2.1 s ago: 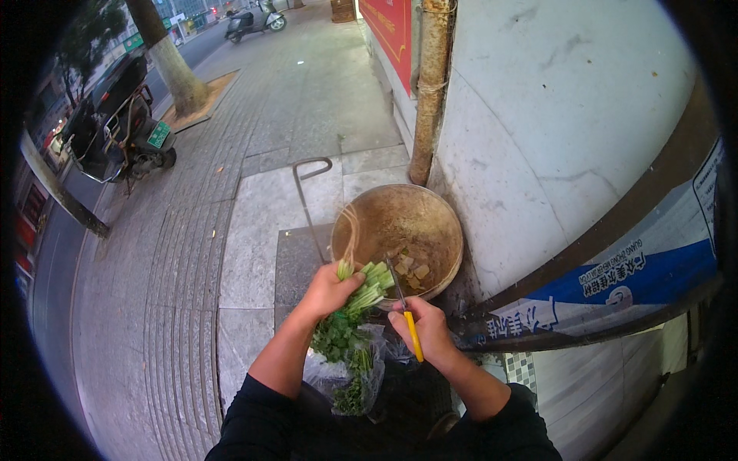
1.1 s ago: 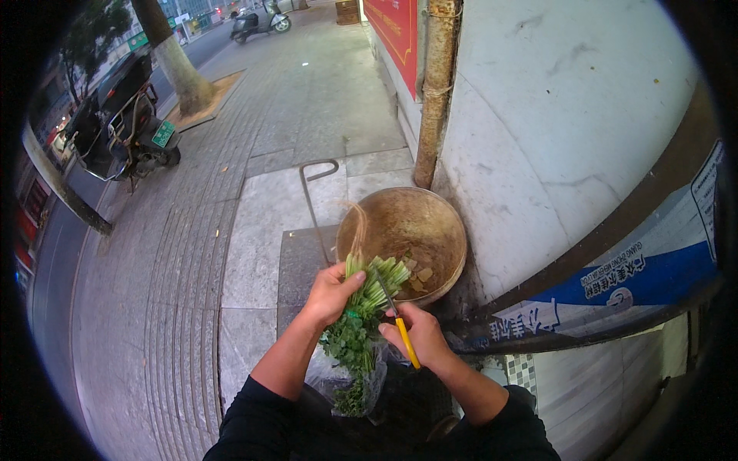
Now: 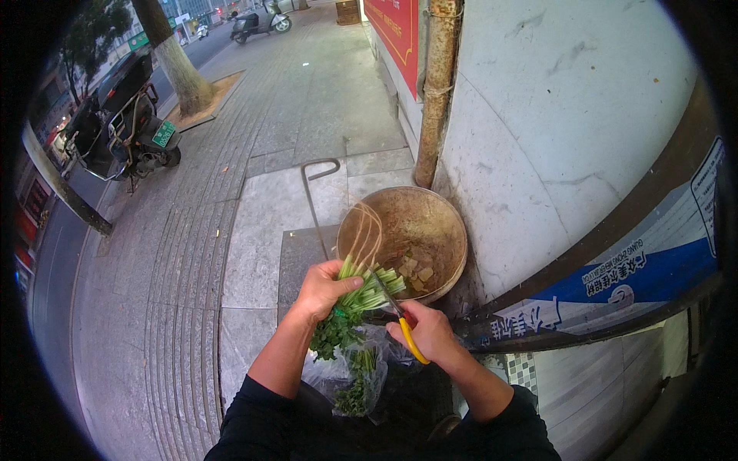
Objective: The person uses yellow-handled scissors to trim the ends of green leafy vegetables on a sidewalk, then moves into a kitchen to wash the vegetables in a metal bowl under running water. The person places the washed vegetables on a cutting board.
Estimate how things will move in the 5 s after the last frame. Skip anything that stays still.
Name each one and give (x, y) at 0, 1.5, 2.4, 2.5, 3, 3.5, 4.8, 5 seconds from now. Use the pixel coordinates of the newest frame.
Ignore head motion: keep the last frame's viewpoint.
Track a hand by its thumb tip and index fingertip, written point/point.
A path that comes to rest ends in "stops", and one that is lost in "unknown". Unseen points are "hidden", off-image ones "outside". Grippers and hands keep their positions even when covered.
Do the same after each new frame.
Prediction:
large bunch of leafy greens: (347, 309) (348, 310) (350, 311) (351, 312) (350, 312) (347, 311) (301, 295) (267, 327)
green plastic tie: (339, 312) hidden (345, 315) (345, 315) (343, 316) hidden (295, 298) (260, 332)
left hand: (360, 281)/(361, 272) (365, 286)/(366, 280) (366, 286)/(370, 280) (366, 287)/(369, 281) (366, 289)/(368, 285) (369, 287)/(369, 284) (282, 249)/(291, 238) (257, 292)/(261, 292)
right hand: (389, 328)/(398, 309) (397, 324)/(403, 314) (392, 333)/(401, 317) (394, 334)/(402, 317) (397, 331)/(409, 320) (391, 332)/(401, 316) (396, 325)/(402, 322) (395, 337)/(400, 329)

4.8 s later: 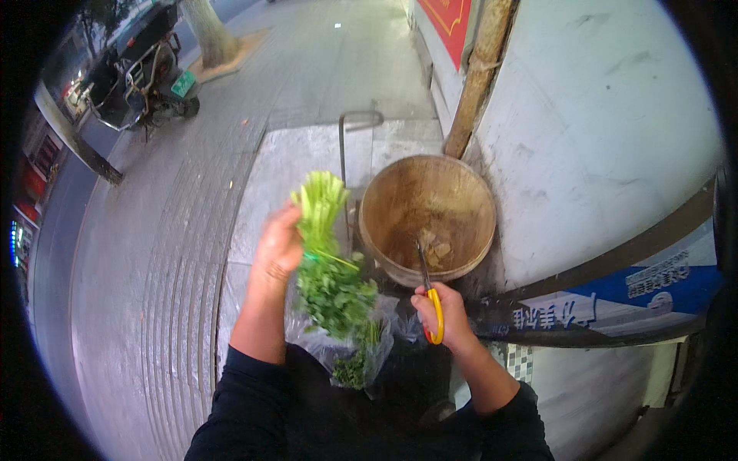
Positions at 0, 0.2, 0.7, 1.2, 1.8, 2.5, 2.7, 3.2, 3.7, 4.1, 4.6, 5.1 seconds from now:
yellow-handled scissors: (430, 290) (424, 301) (426, 337) (412, 336) (389, 331) (514, 216) (569, 185) (560, 193) (457, 239) (470, 267) (467, 289) (431, 262)
large bunch of leafy greens: (322, 256) (276, 287) (288, 341) stops
small bunch of leafy greens: (359, 357) (359, 357) (359, 357) (362, 361) (358, 380) (369, 265) (358, 268) (317, 263) (318, 266) (362, 311) (325, 285) (374, 281)
clear plastic bag: (360, 352) (360, 352) (360, 352) (360, 352) (356, 347) (404, 252) (407, 229) (428, 233) (411, 228) (433, 234) (426, 234) (409, 230)
green plastic tie: (310, 258) (267, 291) hidden hidden hidden hidden hidden hidden hidden hidden hidden hidden
left hand: (303, 204)/(314, 193) (268, 248)/(272, 248) (287, 312)/(284, 307) (380, 331)/(364, 324) (378, 346)/(374, 344) (372, 278)/(387, 269) (363, 275)/(380, 264) (339, 231)/(341, 217) (338, 230)/(341, 218) (405, 277)/(412, 266) (353, 257)/(356, 250) (404, 249)/(411, 237)
right hand: (413, 299)/(418, 296) (409, 311)/(416, 304) (412, 346)/(418, 334) (403, 346)/(411, 331) (382, 342)/(393, 327) (496, 221)/(515, 202) (548, 183)/(567, 167) (541, 197)/(564, 180) (462, 256)/(465, 228) (455, 277)/(471, 257) (453, 296)/(468, 281) (439, 252)/(428, 255)

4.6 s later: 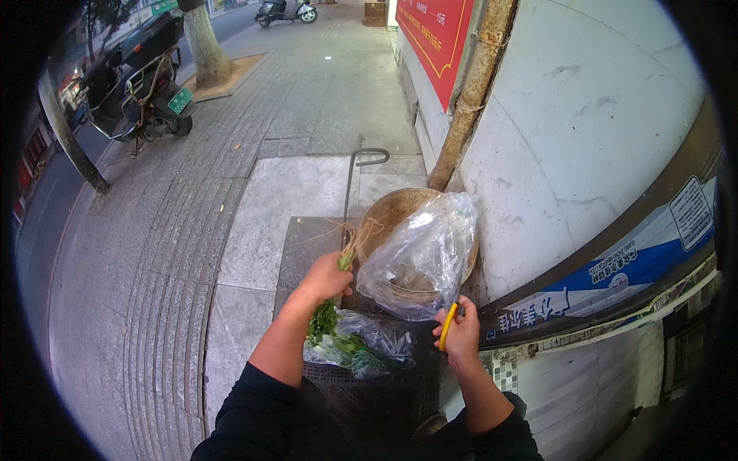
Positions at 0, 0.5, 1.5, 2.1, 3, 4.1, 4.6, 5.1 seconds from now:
yellow-handled scissors: (454, 305) (423, 281) (422, 292) (428, 289) (422, 306) (424, 301) stops
small bunch of leafy greens: (329, 302) (373, 296) (416, 281) (424, 275) (395, 274) (409, 279) (415, 270) (398, 266)
clear plastic bag: (420, 256) (405, 250) (469, 250) stops
left hand: (351, 278)/(353, 272) (399, 270)/(404, 260) (416, 257)/(413, 235) (421, 284)/(421, 269) (388, 257)/(390, 260) (385, 260)/(388, 266) (385, 271)/(398, 246) (383, 260)/(388, 241)
right hand: (442, 312)/(454, 299) (430, 271)/(420, 275) (405, 300)/(423, 277) (410, 295)/(427, 274) (406, 315)/(413, 292) (411, 308)/(419, 291) (412, 310)/(422, 290) (412, 313)/(418, 299)

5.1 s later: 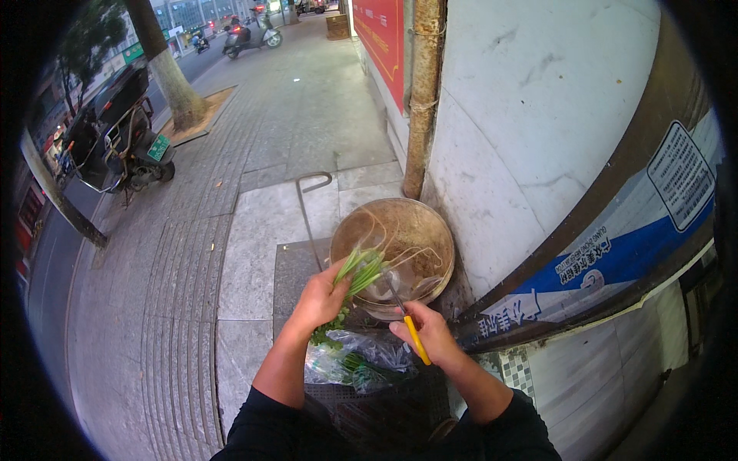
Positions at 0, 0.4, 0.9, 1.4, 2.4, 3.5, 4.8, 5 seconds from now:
left hand: (351, 279)/(355, 259) (362, 292)/(369, 276) (359, 297)/(364, 284) (356, 302)/(364, 286) (353, 294)/(355, 282) (357, 284)/(357, 282) (363, 293)/(361, 295) (364, 294)/(364, 296)

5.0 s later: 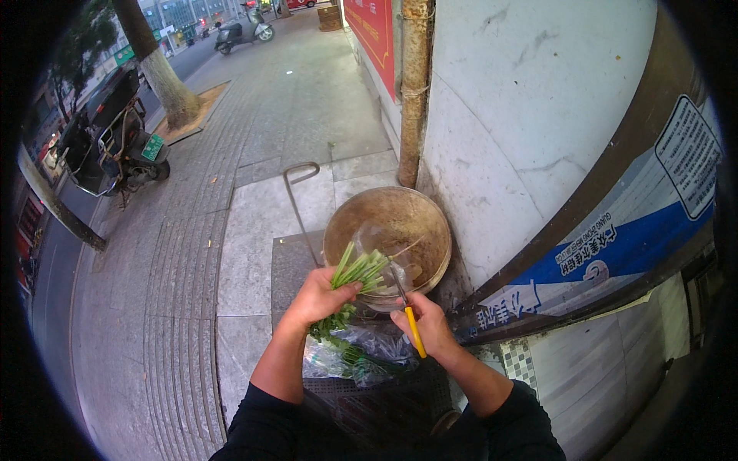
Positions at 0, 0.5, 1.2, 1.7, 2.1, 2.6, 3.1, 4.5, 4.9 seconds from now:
yellow-handled scissors: (407, 307) (413, 305) (410, 322) (375, 358) (368, 362) (342, 337) (383, 314) (370, 339) (368, 336)
large bunch of leafy greens: hidden hidden (279, 387) (291, 393) (280, 392) (273, 320) (349, 307) (309, 281) (320, 284)
small bunch of leafy greens: (341, 294) (326, 276) (239, 385) (284, 393) hidden hidden hidden hidden hidden
green plastic tie: hidden hidden (279, 392) (278, 375) (277, 355) (276, 321) hidden (310, 282) (322, 287)
left hand: (359, 287)/(358, 289) (340, 285)/(347, 265) (246, 375)/(245, 379) (298, 390)/(284, 386) (283, 388)/(275, 382) (268, 311)/(277, 283) (360, 303)/(355, 274) (295, 265)/(308, 255) (308, 266)/(326, 264)
right hand: (392, 315)/(398, 303) (396, 312)/(402, 302) (396, 331)/(400, 323) (362, 367)/(365, 352) (355, 372)/(357, 356) (324, 347)/(329, 322) (366, 321)/(374, 299) (356, 354)/(358, 340) (353, 347)/(364, 346)

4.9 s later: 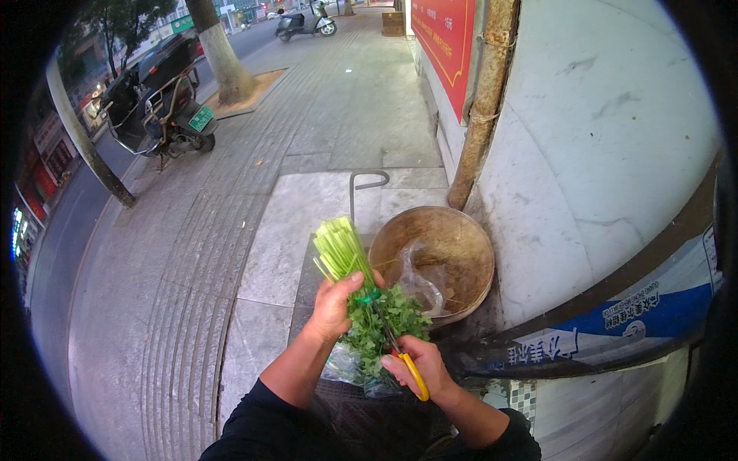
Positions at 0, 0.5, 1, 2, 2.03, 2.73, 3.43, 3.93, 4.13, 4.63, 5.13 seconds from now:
yellow-handled scissors: (399, 352) (404, 350) (409, 356) (436, 315) (436, 314) (435, 304) (473, 284) (477, 285) (460, 298) (425, 318) (428, 315)
large bunch of leafy greens: (366, 294) (369, 297) (361, 295) (384, 326) (384, 326) (385, 327) (310, 292) (314, 288) (336, 297) (379, 325) (388, 325)
green plastic tie: (368, 297) (371, 303) (355, 297) (380, 335) (381, 335) (423, 305) (452, 282) (429, 303) (429, 303) hidden hidden
left hand: (359, 274)/(374, 274) (366, 279)/(378, 275) (356, 274)/(370, 272) (382, 311)/(402, 293) (382, 311)/(402, 291) (383, 326)/(398, 318) (287, 264)/(299, 254) (293, 261)/(311, 262) (333, 275)/(340, 272) (367, 294)/(390, 289) (367, 307)/(395, 295)
right hand: (383, 361)/(392, 361) (386, 358)/(394, 365) (391, 366)/(396, 351) (417, 323)/(426, 301) (416, 324)/(426, 302) (420, 316)/(427, 295) (463, 291)/(480, 274) (463, 291)/(482, 272) (436, 299)/(452, 279) (402, 326)/(414, 302) (412, 327)/(418, 302)

